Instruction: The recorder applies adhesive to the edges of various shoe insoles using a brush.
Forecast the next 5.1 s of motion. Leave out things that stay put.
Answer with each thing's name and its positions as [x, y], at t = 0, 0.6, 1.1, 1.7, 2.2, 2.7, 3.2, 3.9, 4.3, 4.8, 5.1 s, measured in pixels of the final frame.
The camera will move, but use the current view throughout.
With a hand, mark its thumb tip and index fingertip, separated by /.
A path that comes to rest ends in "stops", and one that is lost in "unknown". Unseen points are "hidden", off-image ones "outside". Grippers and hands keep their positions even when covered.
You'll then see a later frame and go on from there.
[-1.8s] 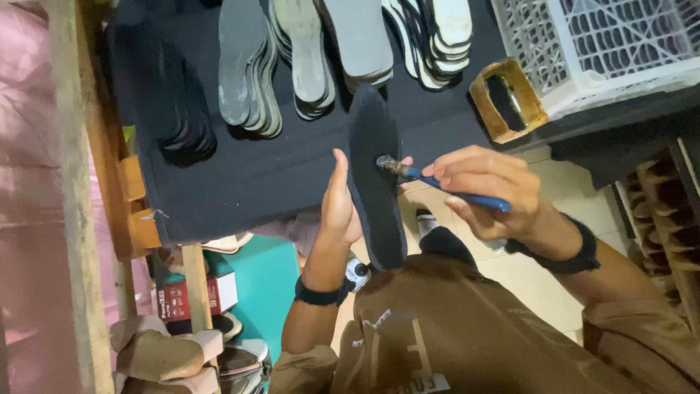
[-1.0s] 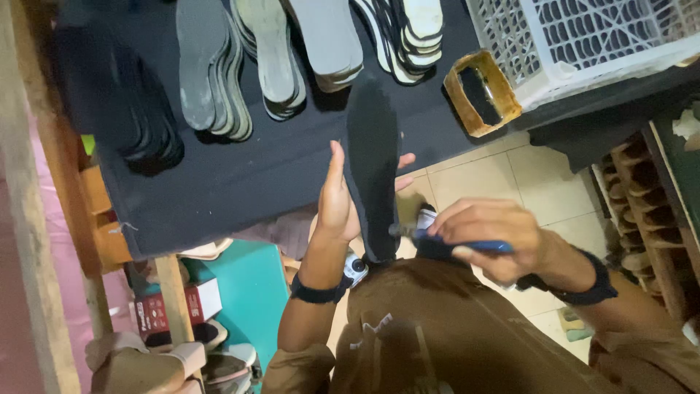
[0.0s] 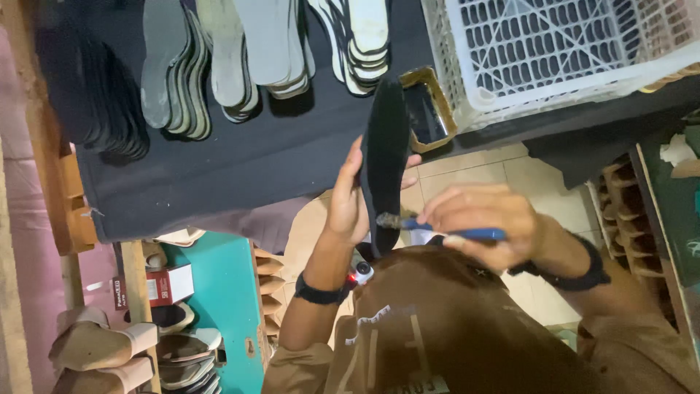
black insole: [385, 162] [401, 173] [420, 175] [440, 174] [427, 172] [449, 172] [419, 160] [427, 161] [406, 167] [376, 173] [337, 169]
blue-handled glue brush: [440, 228] [452, 213] [495, 239] [530, 166] [500, 217] [533, 139] [489, 242] [482, 222] [476, 262] [425, 207] [360, 243]
left hand: [354, 148]/[382, 125] [371, 168]/[390, 140] [389, 168]/[403, 141] [409, 160]/[431, 142] [392, 152]/[416, 132] [425, 159]/[445, 134] [378, 144]/[423, 125] [392, 144]/[418, 124] [368, 155]/[395, 131] [341, 158]/[370, 138] [299, 153]/[333, 134]
right hand: [441, 240]/[443, 230] [459, 230]/[460, 222] [497, 252]/[495, 241] [528, 179]/[543, 163] [497, 236]/[503, 224] [537, 144]/[544, 130] [492, 262]/[496, 256] [486, 242]/[489, 234] [481, 278]/[477, 269] [429, 210]/[430, 199] [364, 261]/[365, 257]

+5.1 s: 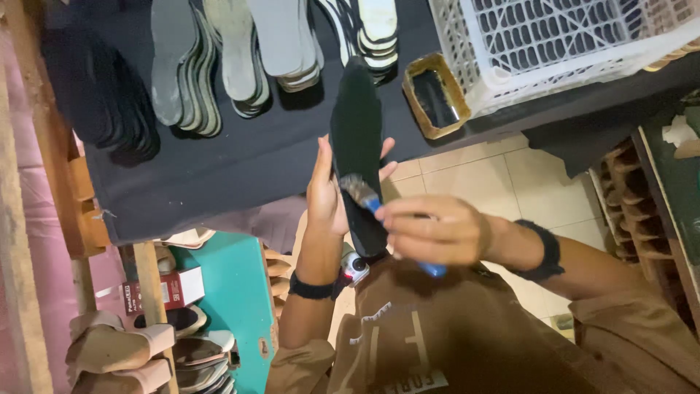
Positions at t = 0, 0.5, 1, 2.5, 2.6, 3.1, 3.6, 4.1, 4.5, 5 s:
black insole: [358, 155] [293, 148] [247, 162] [233, 153] [239, 148] [276, 132] [286, 148] [314, 166] [337, 158] [343, 135]
blue-handled glue brush: [390, 223] [345, 244] [271, 268] [275, 240] [280, 227] [307, 209] [391, 168] [446, 115] [444, 107] [446, 106]
left hand: [320, 140]/[353, 120] [248, 146]/[289, 117] [203, 162]/[247, 135] [185, 158]/[225, 126] [193, 154]/[235, 122] [231, 131]/[273, 103] [243, 137]/[276, 112] [276, 145]/[311, 129] [301, 132]/[332, 123] [302, 100]/[343, 91]
right hand: [394, 241]/[397, 236] [353, 253]/[350, 245] [278, 285]/[275, 280] [280, 240]/[277, 238] [287, 222]/[282, 220] [313, 232]/[309, 222] [393, 176]/[394, 163] [444, 137]/[441, 122] [445, 137]/[442, 116] [442, 161]/[439, 140]

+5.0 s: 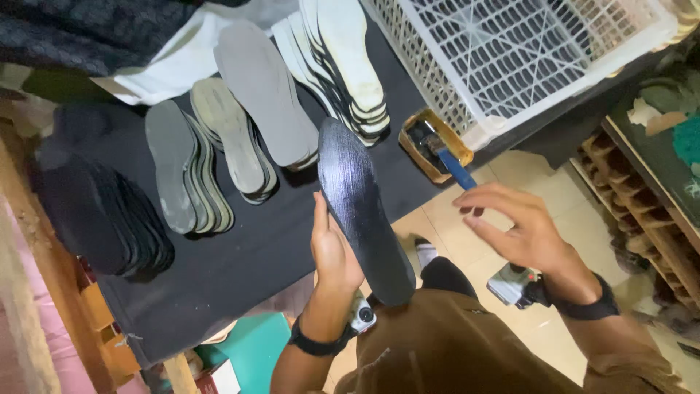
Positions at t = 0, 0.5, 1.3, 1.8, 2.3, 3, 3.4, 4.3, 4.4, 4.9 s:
black insole: [361, 211] [454, 100] outside [411, 10] [401, 62] [396, 57] [419, 3] hidden hidden hidden
left hand: [316, 192]/[352, 172] [386, 67]/[445, 47] outside outside outside outside [339, 23]/[352, 14] [118, 288]/[119, 280] [117, 288]/[113, 279] [126, 274]/[106, 267]
right hand: [469, 221]/[460, 203] [510, 175]/[484, 149] outside [425, 7]/[428, 2] [412, 57]/[414, 54] [415, 52]/[414, 58] outside [178, 192]/[169, 183] [153, 226]/[147, 222] [129, 254]/[132, 227]

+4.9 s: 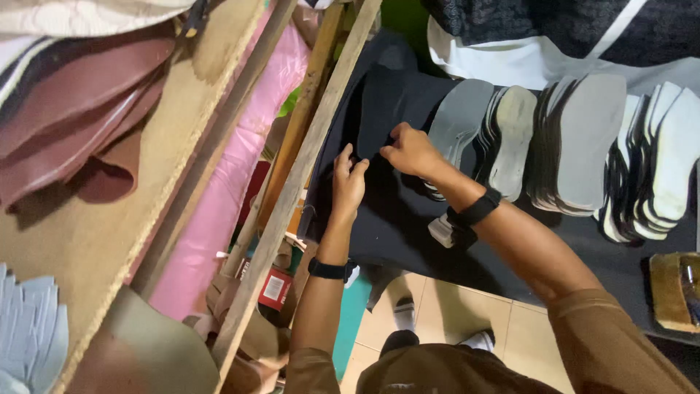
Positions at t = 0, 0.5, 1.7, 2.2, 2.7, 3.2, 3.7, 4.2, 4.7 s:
blue-handled glue brush: [692, 298] [692, 298] [692, 298] [692, 298] [692, 298] [692, 298] outside [667, 323] [696, 336]
black insole: [378, 112] [382, 117] [383, 117] [382, 121] [396, 132] [472, 190] [632, 260] outside outside
left hand: [364, 160]/[351, 142] [377, 165]/[359, 140] [393, 182]/[371, 150] [390, 184]/[369, 153] [367, 183]/[371, 165] [466, 193]/[471, 168] [616, 260]/[622, 248] outside [673, 286]/outside
right hand: [384, 150]/[397, 134] [382, 154]/[397, 151] [388, 156]/[402, 140] [393, 151]/[393, 143] [420, 180]/[412, 167] [507, 253]/[495, 235] outside outside outside

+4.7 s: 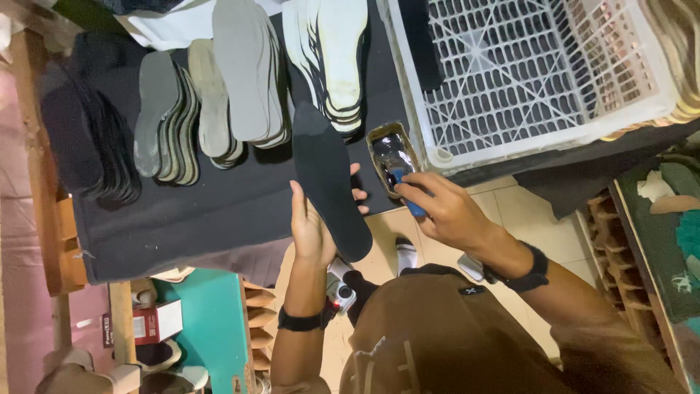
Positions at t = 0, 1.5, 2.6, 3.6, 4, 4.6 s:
blue-handled glue brush: [405, 188] [391, 185] [365, 234] [396, 234] [400, 204] [422, 181]
black insole: [329, 182] [359, 182] [344, 180] [356, 200] [357, 205] [364, 212]
left hand: [290, 181]/[339, 160] [325, 170]/[374, 163] [295, 169]/[358, 164] [316, 180]/[375, 176] [319, 187]/[374, 182] [331, 193]/[382, 191]
right hand: [409, 206]/[398, 188] [394, 215]/[388, 190] [380, 257]/[359, 236] [398, 252]/[391, 236] [413, 235]/[406, 214] [423, 197]/[425, 178]

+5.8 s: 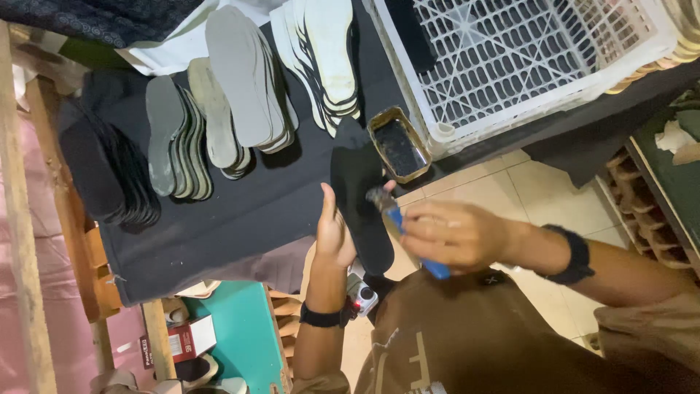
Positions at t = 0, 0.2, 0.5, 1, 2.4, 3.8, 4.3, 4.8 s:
blue-handled glue brush: [407, 232] [408, 249] [420, 191] [401, 263] [388, 188] [412, 247] [396, 253] [392, 213]
black insole: [360, 196] [358, 194] [367, 181] [359, 165] [354, 159] [330, 159] [321, 157] [324, 148]
left hand: [323, 182]/[372, 169] [317, 182]/[364, 164] [337, 181]/[378, 163] [327, 173]/[373, 163] [325, 175]/[359, 167] [301, 176]/[337, 153] [296, 175]/[331, 151] [298, 167]/[340, 147]
right hand: [424, 251]/[407, 238] [423, 266]/[407, 251] [424, 203]/[421, 189] [409, 282]/[396, 267] [394, 197]/[385, 186] [420, 262]/[406, 250] [402, 268]/[394, 260] [400, 226]/[392, 214]

